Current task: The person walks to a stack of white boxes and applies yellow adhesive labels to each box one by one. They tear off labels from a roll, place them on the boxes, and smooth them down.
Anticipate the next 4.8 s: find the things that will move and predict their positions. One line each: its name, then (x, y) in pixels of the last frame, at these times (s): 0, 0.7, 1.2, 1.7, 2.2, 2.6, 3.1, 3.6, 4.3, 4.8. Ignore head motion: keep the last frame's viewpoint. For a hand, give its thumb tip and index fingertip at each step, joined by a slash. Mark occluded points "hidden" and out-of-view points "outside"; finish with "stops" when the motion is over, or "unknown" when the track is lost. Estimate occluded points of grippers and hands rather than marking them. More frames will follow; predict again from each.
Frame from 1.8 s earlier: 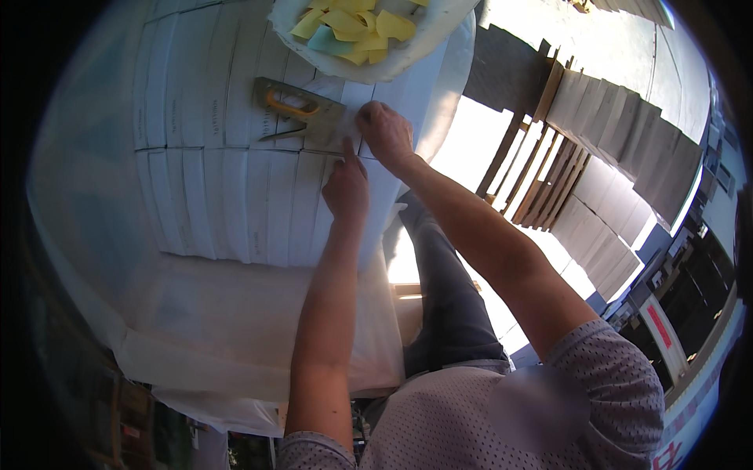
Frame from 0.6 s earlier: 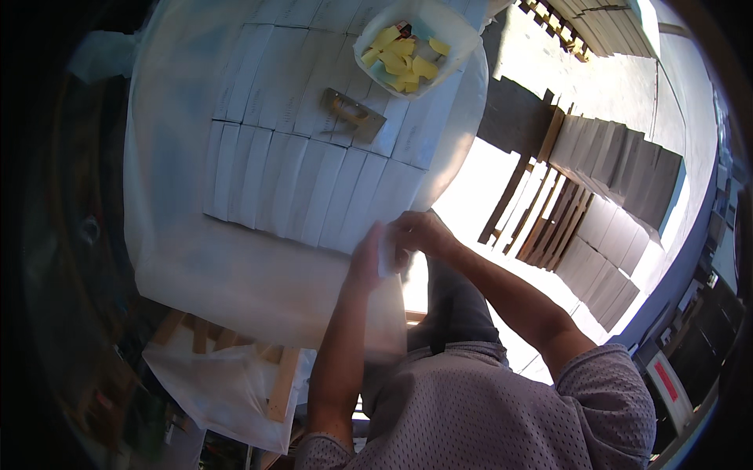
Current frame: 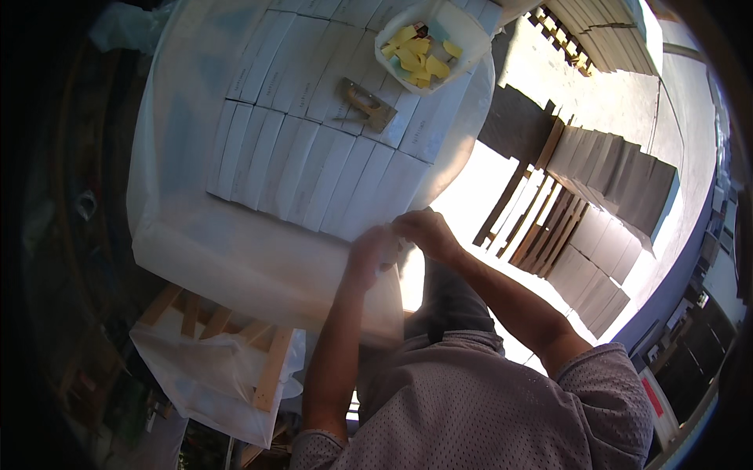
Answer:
white adhesive label: (391, 236) (387, 235) (386, 238) (391, 238) (389, 235) (395, 234) (444, 155) (418, 192) (361, 240) (358, 237)
left hand: (389, 229)/(394, 233) (386, 233)/(388, 238) (385, 235)/(387, 241) (391, 239)/(387, 242) (385, 234)/(385, 237) (389, 229)/(393, 228) (401, 150)/(400, 152) (363, 104)/(365, 105) (355, 247)/(357, 249) (348, 238)/(350, 245)
right hand: (402, 226)/(395, 226) (399, 229)/(397, 238) (396, 233)/(395, 237) (396, 234)/(398, 236) (396, 231)/(397, 230) (403, 226)/(400, 230) (458, 159)/(451, 163) (422, 185)/(421, 187) (360, 225)/(361, 221) (359, 220)/(364, 218)

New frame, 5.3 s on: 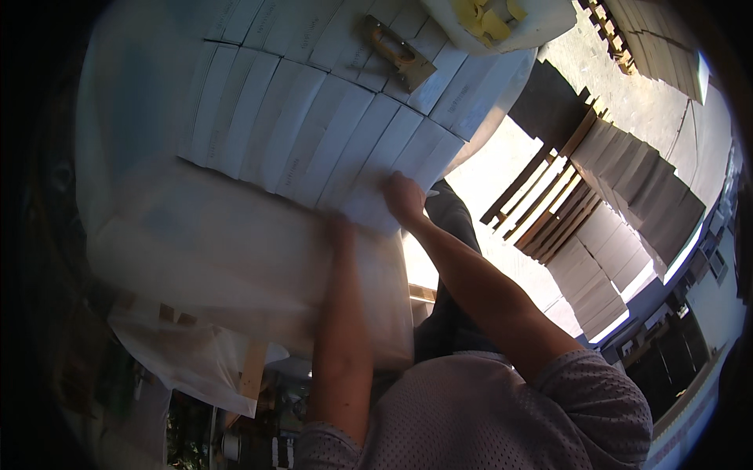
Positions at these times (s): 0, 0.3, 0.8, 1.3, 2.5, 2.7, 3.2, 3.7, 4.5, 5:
stack of white labels: hidden (386, 230) (394, 249) (397, 257) (391, 259) hidden hidden hidden hidden hidden
white adhesive label: hidden hidden hidden hidden (402, 235) (405, 237) (409, 237) (406, 228) (444, 204) (504, 149)
yellow backing paper: hidden hidden hidden hidden hidden hidden hidden hidden (434, 192) (460, 1)
left hand: (347, 209)/(347, 214) (381, 202)/(392, 211) (382, 210)/(405, 219) (389, 221)/(417, 233) (395, 235)/(402, 241) (405, 239)/(402, 243) (404, 236)/(399, 238) (400, 229)/(399, 230) (436, 173)/(431, 175) (473, 12)/(462, 10)
right hand: (380, 184)/(390, 185) (390, 226)/(387, 215) (415, 242)/(404, 230) (424, 232)/(418, 224) (419, 230)/(414, 232) (417, 234)/(415, 233) (416, 233)/(415, 230) (419, 227)/(416, 223) (459, 186)/(453, 183) (517, 141)/(509, 141)

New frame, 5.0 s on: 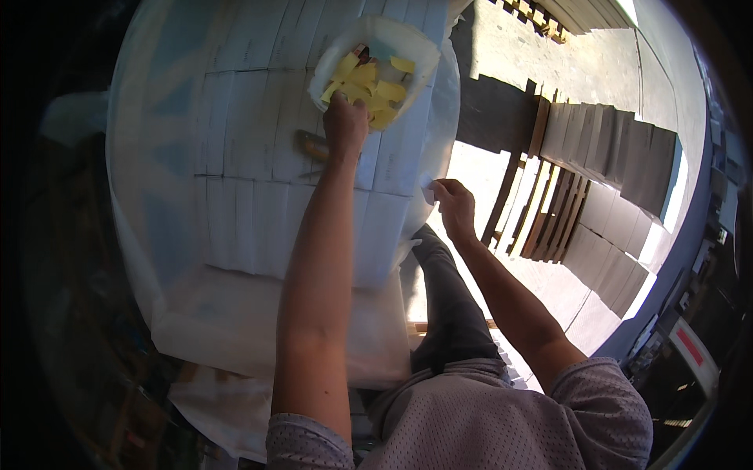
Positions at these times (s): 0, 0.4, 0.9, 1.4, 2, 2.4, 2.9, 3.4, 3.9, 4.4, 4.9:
white adhesive label: (429, 195) (354, 238) (319, 270) (319, 268) (317, 270) hidden hidden hidden hidden hidden hidden
left hand: (357, 100)/(353, 99) (342, 248)/(344, 245) (327, 275)/(319, 272) (326, 273)/(316, 271) (344, 271)/(333, 267) (330, 268)/(323, 267) (334, 262)/(362, 259) (351, 263)/(377, 267) (365, 269)/(368, 269) (363, 272)/(365, 275) (363, 271)/(363, 276)
right hand: (436, 184)/(433, 185) (363, 234)/(365, 227) (319, 264)/(317, 257) (321, 261)/(321, 255) (306, 265)/(305, 261) (327, 246)/(328, 238) (348, 275)/(349, 268) (386, 260)/(376, 256) (387, 263)/(379, 265) (376, 265)/(376, 269) (374, 263)/(373, 269)

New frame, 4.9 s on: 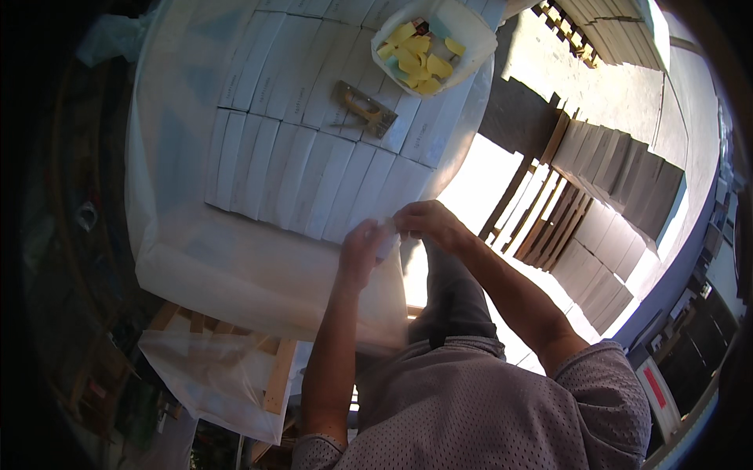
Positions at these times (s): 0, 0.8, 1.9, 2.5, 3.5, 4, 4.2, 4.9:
white adhesive label: (388, 228) (389, 228) (396, 228) (442, 157) (327, 203) (297, 214) (295, 214) (305, 200)
left hand: (386, 227)/(384, 232) (389, 229)/(384, 233) (386, 220)/(393, 221) (404, 156)/(403, 159) (333, 222)/(332, 216) (305, 223)/(295, 220) (303, 223)/(291, 220) (315, 216)/(296, 205)
right hand: (402, 218)/(396, 226) (395, 225)/(396, 226) (402, 213)/(400, 216) (456, 160)/(449, 162) (336, 203)/(338, 195) (301, 211)/(301, 205) (300, 212)/(300, 205) (308, 189)/(311, 185)

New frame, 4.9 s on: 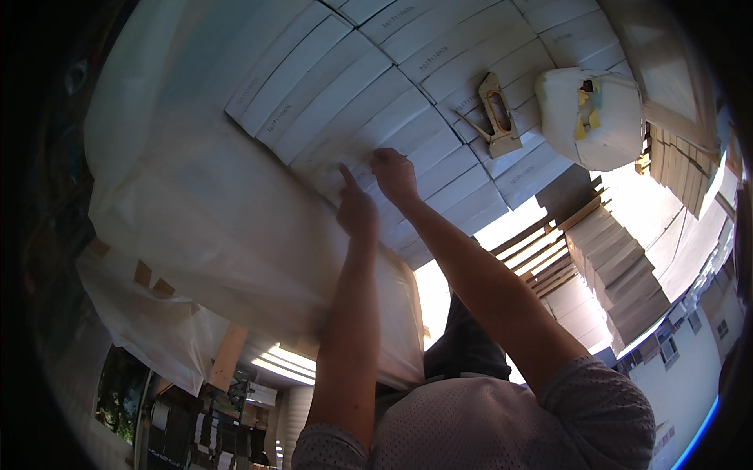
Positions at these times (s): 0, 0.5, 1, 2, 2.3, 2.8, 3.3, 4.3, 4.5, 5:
metal staple gun: (497, 115) (497, 115) (497, 115) (524, 115) (523, 122) stops
stack of white labels: hidden hidden hidden hidden (438, 251) (445, 262) (442, 260) (454, 260) stops
left hand: (359, 192)/(341, 168) (351, 186)/(334, 159) (355, 199)/(348, 193) (411, 219)/(411, 218) (441, 220)/(453, 226) (449, 223)/(467, 242) (448, 227)/(460, 240) (468, 238)/(462, 243) (465, 239)/(460, 241) (471, 242)/(464, 240)
right hand: (373, 159)/(375, 154) (389, 176)/(389, 173) (456, 176)/(471, 159) (510, 141)/(532, 130) (457, 246)/(454, 229) (466, 251)/(460, 237) (477, 248)/(470, 239) (491, 243)/(478, 242) (485, 244)/(477, 243) (477, 242)/(474, 240)

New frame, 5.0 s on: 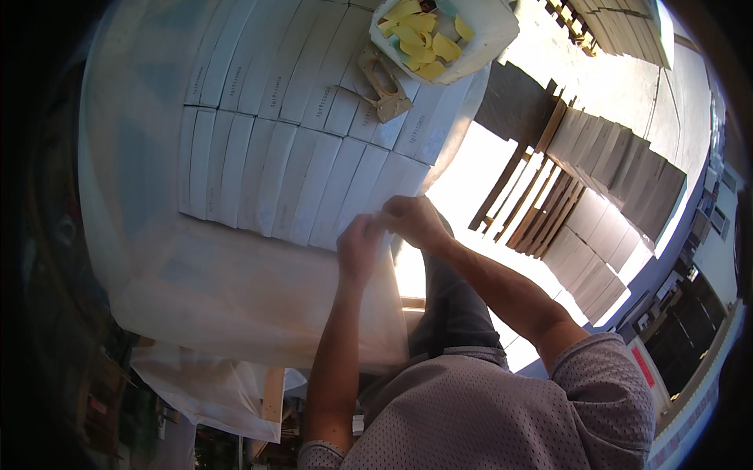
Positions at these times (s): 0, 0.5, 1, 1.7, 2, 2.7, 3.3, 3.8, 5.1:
white adhesive label: (380, 221) (370, 220) (379, 217) (416, 155) (443, 149) (350, 137) (347, 126) (353, 116) hidden
yellow backing paper: hidden hidden hidden (397, 162) (418, 36) hidden hidden hidden hidden
left hand: (378, 221)/(376, 220) (367, 219)/(367, 220) (371, 221)/(372, 218) (382, 168)/(381, 171) (426, 53)/(419, 57) (342, 167)/(338, 156) (346, 145)/(336, 128) (358, 136)/(353, 108) (336, 203)/(371, 213)
right hand: (384, 217)/(387, 216) (384, 217)/(383, 212) (385, 212)/(384, 211) (434, 159)/(428, 161) (455, 148)/(448, 150) (360, 117)/(362, 112) (357, 111)/(359, 108) (369, 109)/(372, 102) (362, 225)/(356, 215)

